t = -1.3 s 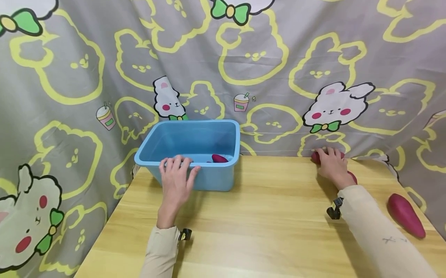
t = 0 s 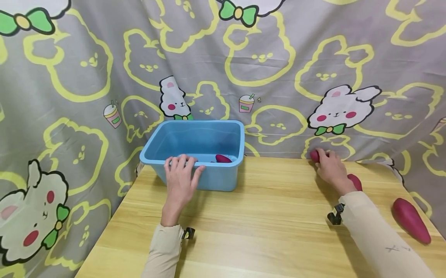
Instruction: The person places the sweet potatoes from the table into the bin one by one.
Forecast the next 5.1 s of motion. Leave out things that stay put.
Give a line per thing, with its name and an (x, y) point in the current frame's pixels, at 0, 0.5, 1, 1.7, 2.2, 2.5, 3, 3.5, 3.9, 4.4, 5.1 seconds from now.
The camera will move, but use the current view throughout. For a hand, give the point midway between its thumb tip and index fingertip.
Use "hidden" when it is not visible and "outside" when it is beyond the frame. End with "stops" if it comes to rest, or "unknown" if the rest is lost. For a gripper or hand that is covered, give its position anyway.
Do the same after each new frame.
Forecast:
purple sweet potato: (321, 158) (318, 157) (314, 155) (312, 155) (315, 155) (315, 155) (316, 156) (313, 154) (311, 154) (308, 153) (302, 152)
right hand: (319, 156) (318, 155) (315, 152) (313, 151) (316, 151) (317, 151) (317, 152) (313, 151) (311, 150) (308, 150) (302, 148)

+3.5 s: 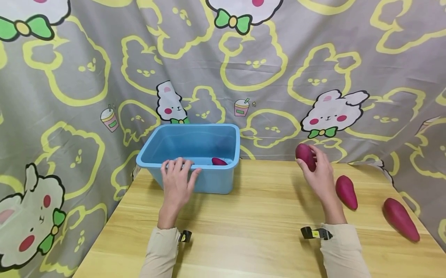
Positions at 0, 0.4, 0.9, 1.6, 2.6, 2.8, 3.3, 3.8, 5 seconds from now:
purple sweet potato: (306, 156) (303, 155) (300, 154) (295, 154) (287, 153) (287, 153) (279, 152) (274, 151) (256, 145)
right hand: (306, 153) (304, 152) (301, 152) (295, 150) (286, 151) (285, 151) (278, 152) (272, 151) (253, 145)

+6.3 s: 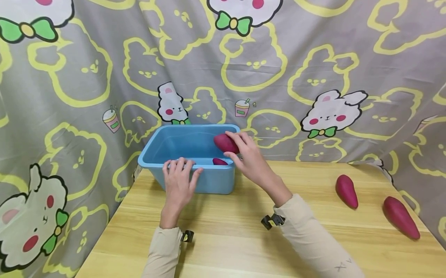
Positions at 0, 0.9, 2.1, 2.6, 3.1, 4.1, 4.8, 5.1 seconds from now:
purple sweet potato: (227, 144) (215, 150) hidden hidden (215, 164) stops
right hand: (225, 144) (215, 150) (226, 159) (244, 163) (260, 163) (305, 154) (327, 155) (336, 156)

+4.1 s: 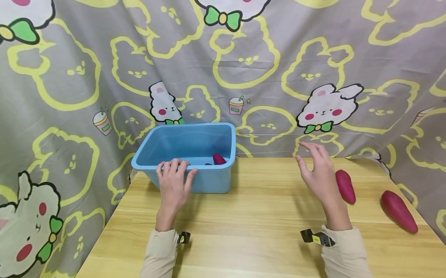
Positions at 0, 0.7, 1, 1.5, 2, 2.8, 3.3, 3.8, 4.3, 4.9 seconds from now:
purple sweet potato: (346, 186) (346, 186) (346, 186) (346, 186) (346, 186) (341, 179) (341, 179) (345, 177) (348, 176) (346, 174)
right hand: (300, 151) (322, 151) (332, 153) (336, 160) (338, 165) (340, 174) (342, 175) (344, 175) (346, 172) (343, 170)

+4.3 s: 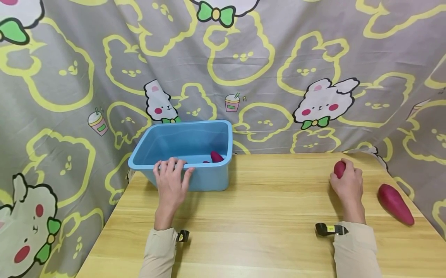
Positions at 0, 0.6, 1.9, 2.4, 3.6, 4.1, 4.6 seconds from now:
purple sweet potato: (341, 171) (339, 170) (331, 163) (329, 160) (321, 155) (316, 153) (313, 153)
right hand: (343, 167) (340, 166) (332, 157) (330, 154) (321, 149) (316, 149) (312, 148)

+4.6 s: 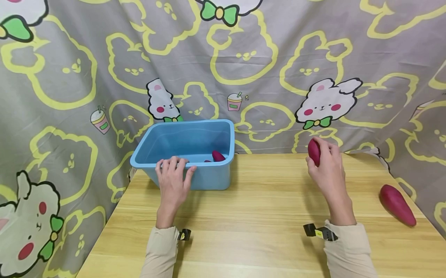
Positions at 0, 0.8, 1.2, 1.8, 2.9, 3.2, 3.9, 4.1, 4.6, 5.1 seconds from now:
purple sweet potato: (315, 153) (303, 152) (299, 153) (290, 152) (273, 154) (269, 154) (260, 150) (258, 149) (254, 148) (247, 146)
right hand: (315, 148) (301, 148) (296, 149) (288, 150) (269, 153) (265, 153) (255, 150) (253, 149) (249, 146) (242, 145)

